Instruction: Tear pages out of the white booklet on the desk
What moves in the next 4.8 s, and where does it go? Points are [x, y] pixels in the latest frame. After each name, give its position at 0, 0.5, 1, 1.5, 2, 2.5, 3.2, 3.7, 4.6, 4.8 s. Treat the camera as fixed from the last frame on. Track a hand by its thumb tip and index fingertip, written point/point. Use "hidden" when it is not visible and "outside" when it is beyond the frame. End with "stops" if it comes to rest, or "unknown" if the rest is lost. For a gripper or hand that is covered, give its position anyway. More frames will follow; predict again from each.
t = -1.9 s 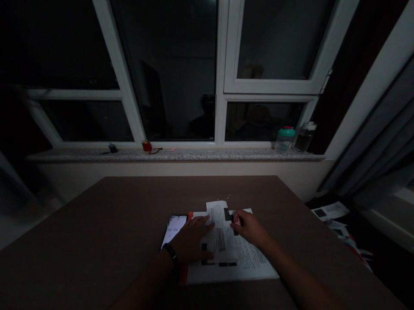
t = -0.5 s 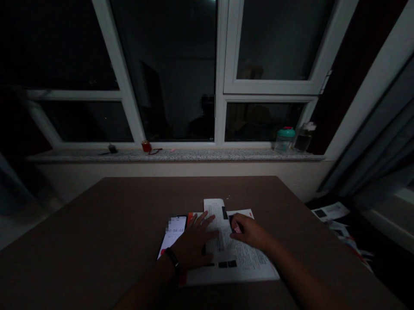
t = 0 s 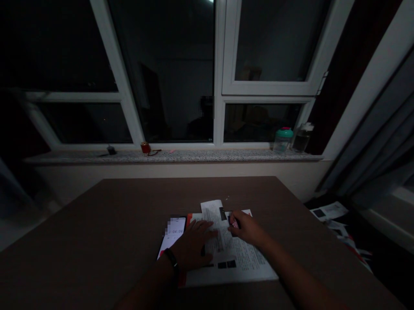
left hand: [209, 261]/[218, 235] [217, 260]/[223, 237] [223, 272]/[225, 238] [221, 271]/[222, 235] [221, 272]/[223, 235] [221, 272]/[222, 235] [222, 271]/[222, 235] [220, 272]/[222, 235] [224, 267]/[224, 239] [222, 267]/[224, 238]
right hand: [231, 230]/[233, 225] [232, 231]/[232, 228] [234, 237]/[233, 230] [230, 224]/[230, 223] [230, 231]/[232, 230] stops

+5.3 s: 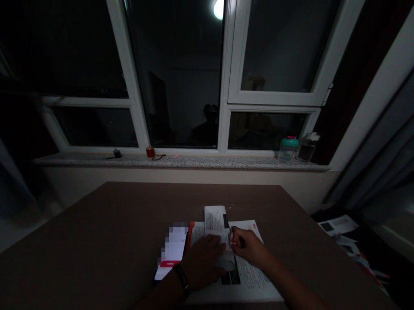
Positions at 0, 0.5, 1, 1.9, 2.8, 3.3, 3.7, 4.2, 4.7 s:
small pink craft knife: [232, 237] [233, 237] [234, 237] [234, 238] [236, 244] [236, 247] [236, 242] [237, 245] [236, 245]
left hand: [225, 277]/[228, 250] [228, 275]/[229, 250] [227, 265]/[229, 250] [225, 270]/[228, 246] [224, 271]/[227, 245] [223, 271]/[227, 245] [213, 264]/[226, 246] [212, 261]/[226, 247] [217, 260]/[226, 248]
right hand: [234, 247]/[237, 246] [234, 247]/[238, 246] [234, 247]/[238, 245] [234, 248]/[239, 245] [238, 261]/[243, 254] [238, 265]/[243, 256] [237, 255]/[241, 250] [238, 259]/[242, 253] [237, 261]/[243, 255]

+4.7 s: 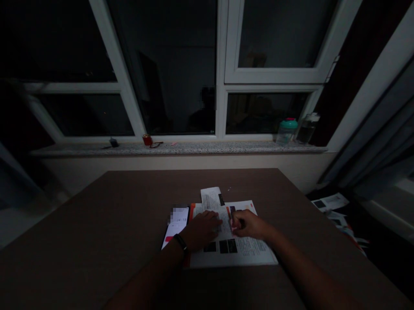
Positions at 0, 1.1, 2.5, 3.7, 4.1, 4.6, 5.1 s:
small pink craft knife: [233, 221] [231, 215] [233, 210] [229, 219] [230, 212] stops
left hand: [215, 234]/[224, 224] [216, 232]/[229, 226] [218, 235]/[228, 230] [222, 242]/[227, 236] [221, 241]/[226, 236] [221, 241]/[227, 236] [223, 243]/[231, 229]
right hand: [234, 234]/[239, 229] [233, 224]/[236, 222] [233, 217]/[236, 218] [232, 227]/[232, 226] [232, 214]/[233, 215] [231, 213]/[233, 217] [234, 212]/[236, 213]

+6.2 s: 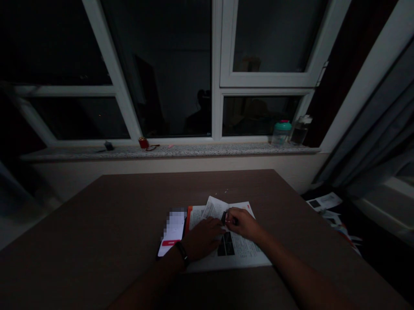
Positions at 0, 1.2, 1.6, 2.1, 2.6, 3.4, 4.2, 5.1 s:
loose printed page piece: [211, 221] [210, 222] [210, 222] [209, 229] [206, 238] [206, 240] [208, 246] [207, 248]
right hand: [230, 224]/[231, 225] [230, 223]/[231, 225] [233, 213]/[234, 216] [231, 218]/[232, 219] [230, 220]/[231, 224] [230, 222]/[231, 225] [231, 222]/[232, 224] [232, 214]/[233, 218]

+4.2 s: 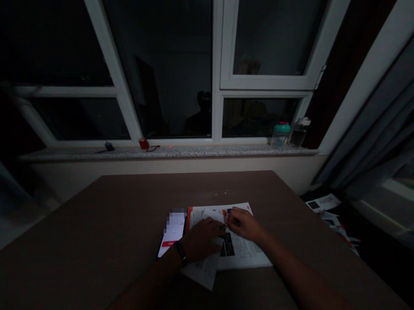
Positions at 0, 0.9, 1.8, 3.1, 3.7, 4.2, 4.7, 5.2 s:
right hand: [231, 223]/[232, 225] [232, 216]/[232, 219] [230, 221]/[232, 224] [230, 215]/[232, 217] [228, 218]/[230, 219] [229, 219]/[230, 218] [229, 222]/[227, 223] [228, 218]/[227, 221]

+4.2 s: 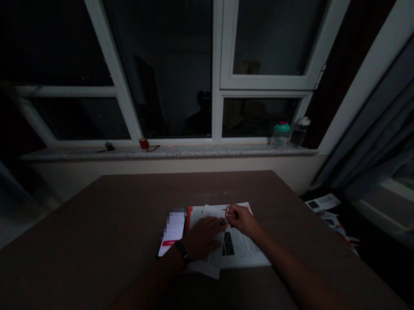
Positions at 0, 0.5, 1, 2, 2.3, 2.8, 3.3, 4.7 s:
left hand: [219, 245]/[227, 229] [219, 245]/[227, 230] [219, 245]/[227, 230] [219, 244]/[225, 228] [219, 243]/[225, 225] [220, 247]/[225, 229] [219, 246]/[225, 229] [219, 243]/[221, 220]

